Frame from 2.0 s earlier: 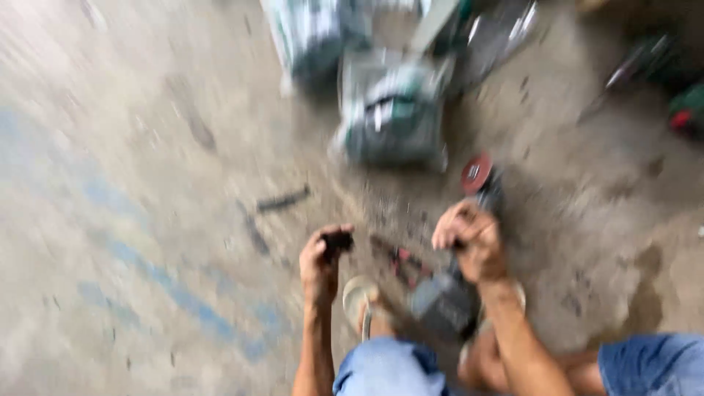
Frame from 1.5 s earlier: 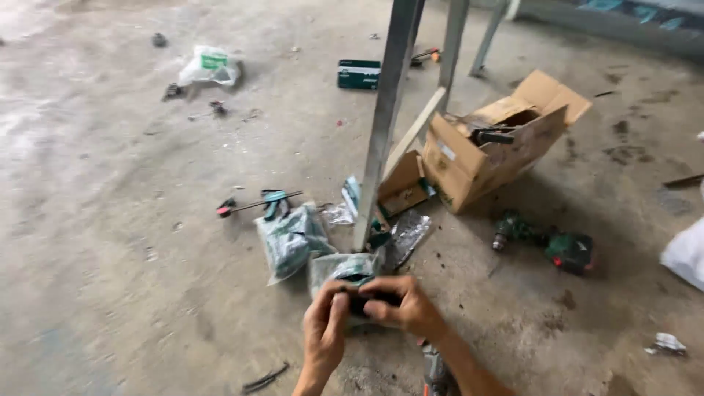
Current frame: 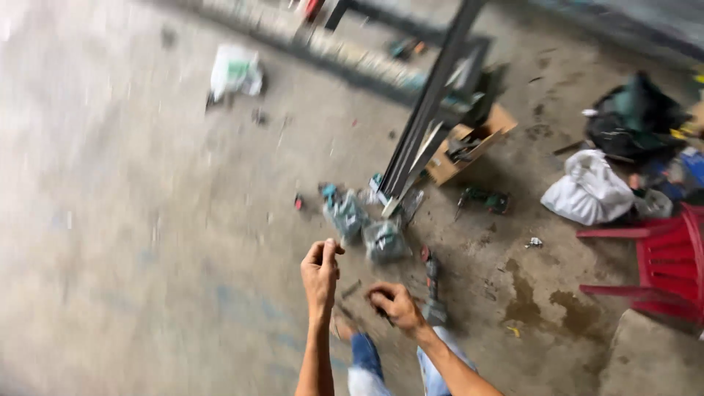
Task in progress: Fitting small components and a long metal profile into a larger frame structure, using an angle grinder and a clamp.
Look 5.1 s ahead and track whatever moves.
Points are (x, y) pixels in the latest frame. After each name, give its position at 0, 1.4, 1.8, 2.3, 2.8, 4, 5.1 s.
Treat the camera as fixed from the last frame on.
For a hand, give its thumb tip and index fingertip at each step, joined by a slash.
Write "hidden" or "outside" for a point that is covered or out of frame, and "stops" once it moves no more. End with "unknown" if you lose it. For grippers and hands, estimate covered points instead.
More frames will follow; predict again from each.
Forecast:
long dark grey metal profile: (433, 93) (440, 41) (430, 29) (402, 42) (392, 84) (394, 93) (395, 90)
thin dark hand tool: (382, 312) (397, 230) (393, 231) hidden hidden (364, 205) hidden
left hand: (329, 241)/(340, 256) (400, 201)/(376, 196) (396, 186)/(375, 191) (373, 182)/(365, 205) (365, 187)/(357, 209) (364, 187)/(356, 206) (365, 186)/(357, 199)
right hand: (371, 295)/(364, 298) (392, 205)/(398, 206) (397, 212)/(388, 212) (371, 191)/(375, 193) (365, 193)/(368, 193) (369, 195)/(370, 197) (374, 192)/(373, 199)

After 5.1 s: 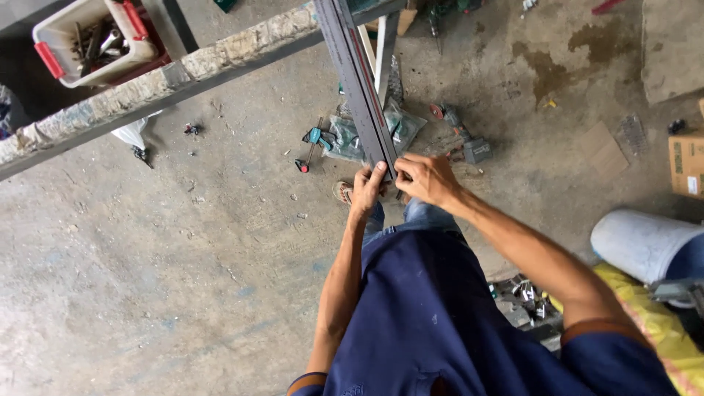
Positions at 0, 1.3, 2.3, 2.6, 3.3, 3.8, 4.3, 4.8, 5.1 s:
long dark grey metal profile: (357, 90) (357, 53) (357, 52) (356, 52) (354, 67) (362, 77) (366, 109) stops
small black plastic end cap: (383, 187) (380, 187) (376, 190) (377, 191) (376, 191) (384, 192) (357, 213) (365, 231) (380, 232)
thin dark hand tool: hidden hidden (412, 189) (415, 190) hidden hidden (444, 192) (431, 211) (418, 234)
left hand: (382, 163)/(384, 178) (375, 163)/(383, 179) (370, 165)/(380, 180) (371, 164)/(380, 180) (371, 167)/(380, 181) (379, 168)/(386, 183) (353, 196)/(352, 190) (356, 224)/(365, 198) (365, 223)/(385, 199)
right hand: (399, 170)/(404, 178) (402, 165)/(402, 164) (402, 175)/(400, 171) (398, 178)/(398, 175) (388, 152)/(391, 153) (485, 17)/(490, 37) (434, 164)/(426, 173) (412, 190)/(403, 189) (394, 224)/(391, 219)

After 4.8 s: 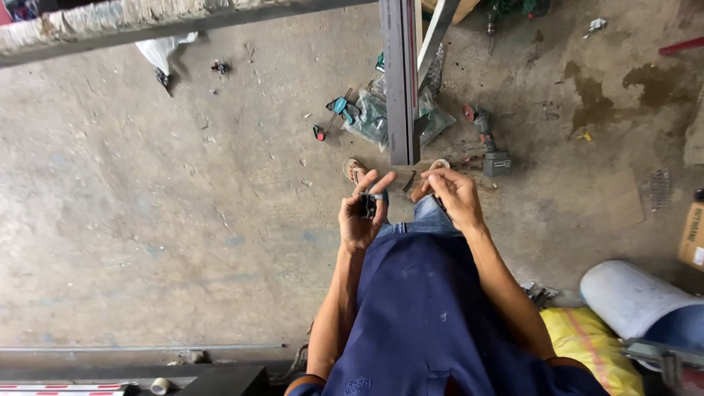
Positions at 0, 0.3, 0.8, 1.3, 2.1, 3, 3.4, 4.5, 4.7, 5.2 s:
long dark grey metal profile: (400, 81) (400, 81) (400, 81) (400, 81) (400, 81) (400, 82) (410, 83) (456, 76) (466, 80) (459, 84)
small black plastic end cap: (366, 206) (381, 210) (415, 204) (430, 197) (402, 178) (403, 169) (418, 170) (445, 165) (457, 164) (452, 164)
thin dark hand tool: (439, 201) (419, 222) (433, 209) (387, 200) (382, 188) (379, 174) (396, 179) (427, 177) (438, 177) (436, 175)
left hand: (359, 196)/(375, 172) (369, 196)/(395, 178) (415, 211)/(412, 195) (382, 205)/(381, 199) (400, 187)/(396, 178) (399, 172)/(389, 148) (416, 176)/(405, 156) (444, 170)/(439, 158) (456, 169)/(450, 156) (448, 168)/(442, 156)
right hand: (425, 175)/(416, 172) (397, 206)/(395, 201) (419, 187)/(411, 185) (433, 184)/(421, 174) (419, 174)/(409, 168) (412, 171)/(421, 147) (420, 170)/(429, 145) (447, 168)/(445, 145) (457, 168)/(453, 135) (456, 164)/(457, 143)

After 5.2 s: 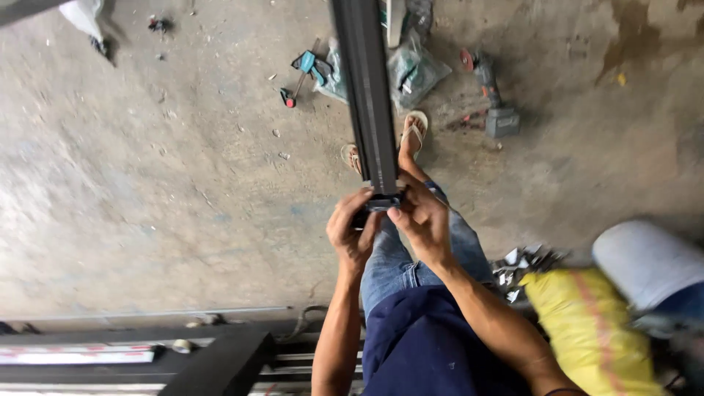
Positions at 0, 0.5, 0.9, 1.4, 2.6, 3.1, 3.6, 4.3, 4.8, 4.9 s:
long dark grey metal profile: (367, 99) (367, 93) (364, 109) (387, 110) (395, 79) (386, 89) (379, 91) (376, 76) (370, 73) (372, 71)
small black plastic end cap: (383, 202) (384, 205) (378, 202) (401, 203) (392, 190) (389, 191) (388, 191) (379, 189) (367, 188) (368, 187)
thin dark hand tool: (360, 219) (364, 226) (342, 206) (341, 197) (360, 203) (364, 202) (366, 202) (379, 200) (365, 201) (366, 201)
left hand: (378, 206)/(369, 191) (391, 221)/(371, 201) (366, 202)/(356, 180) (362, 183)/(363, 182) (366, 184)/(367, 181) (369, 184)/(374, 182) (373, 183)/(378, 181) (391, 212)/(381, 174) (369, 200)/(370, 198) (373, 199)/(368, 198)
right hand: (385, 206)/(392, 168) (395, 199)/(381, 190) (395, 187)/(379, 175) (430, 197)/(410, 182) (427, 188)/(393, 141) (400, 191)/(389, 146) (395, 188)/(379, 142) (375, 151)/(369, 137) (367, 151)/(366, 139) (366, 144)/(367, 139)

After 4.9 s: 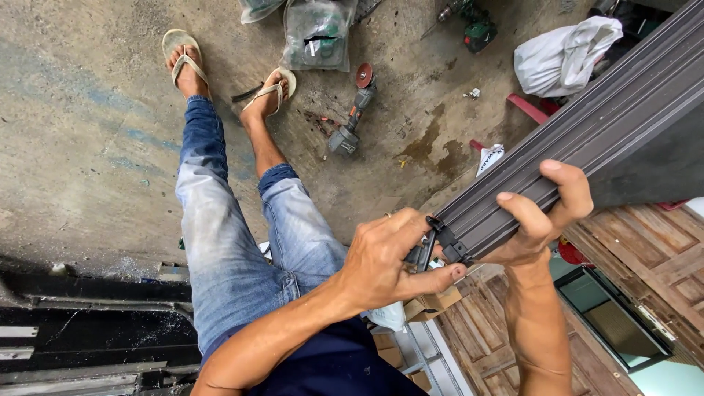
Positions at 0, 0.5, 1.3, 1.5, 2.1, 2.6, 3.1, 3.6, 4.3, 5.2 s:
long dark grey metal profile: (577, 141) (567, 149) (603, 132) (604, 131) (590, 132) (606, 121) (588, 146) (588, 135) (464, 149) (464, 149)
small black plastic end cap: (450, 243) (452, 243) (449, 242) (450, 243) (449, 240) (449, 242) (456, 230) (452, 241) (441, 254) (441, 254)
thin dark hand tool: (425, 252) (427, 253) (418, 251) (422, 250) (430, 249) (401, 220) (407, 211) (413, 202) (257, 216) (43, 84)
left hand: (459, 266)/(429, 250) (461, 266)/(446, 218) (459, 279)/(418, 247) (461, 280)/(425, 247) (468, 268)/(426, 242) (437, 237)/(445, 226) (448, 214)/(444, 205) (443, 223)/(454, 205) (256, 206)/(270, 192) (63, 24)/(89, 41)
right hand: (505, 204)/(510, 199) (503, 205)/(512, 203) (494, 221)/(516, 176) (511, 186)/(519, 149) (512, 201)/(490, 194) (485, 208)/(476, 201) (490, 198)/(477, 196) (463, 230)/(484, 204) (353, 260)/(363, 243) (258, 225)/(265, 217)

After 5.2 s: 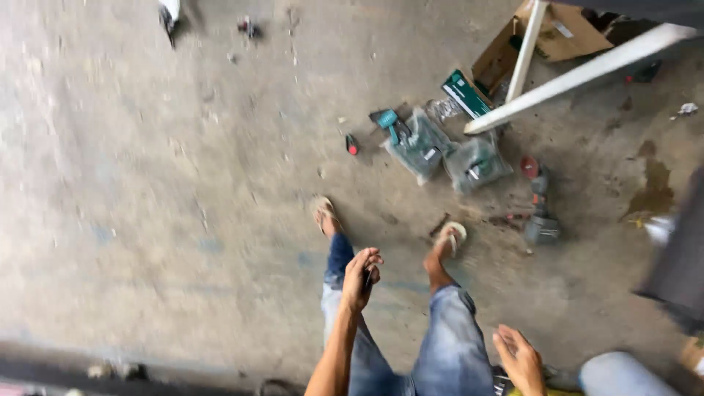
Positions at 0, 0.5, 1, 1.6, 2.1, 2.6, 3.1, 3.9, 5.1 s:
long dark grey metal profile: (682, 264) (682, 264) (682, 264) (682, 264) outside outside outside (603, 24) outside
small black plastic end cap: (667, 327) (667, 327) (667, 327) (667, 327) (631, 312) (621, 287) (629, 295) (616, 293) (609, 293)
thin dark hand tool: (366, 279) (348, 185) (349, 164) hidden hidden hidden hidden hidden hidden
teal and black bar clamp with red knob: (376, 128) (376, 128) (361, 129) (466, 395) (479, 329) (521, 341) (544, 320) (570, 346) (514, 319)
left hand: (368, 250)/(376, 251) (343, 169)/(347, 175) (342, 140)/(340, 150) outside/(520, 368) (689, 300)/outside outside outside (661, 237)/outside (692, 251)/outside
right hand: (496, 337)/(498, 328) (400, 299)/(428, 282) (405, 295)/(436, 280) (397, 383)/(391, 386) (418, 330)/(401, 328) (467, 330)/(432, 336) (483, 324)/(456, 338) (500, 342)/(469, 341) (447, 322)/(434, 310)

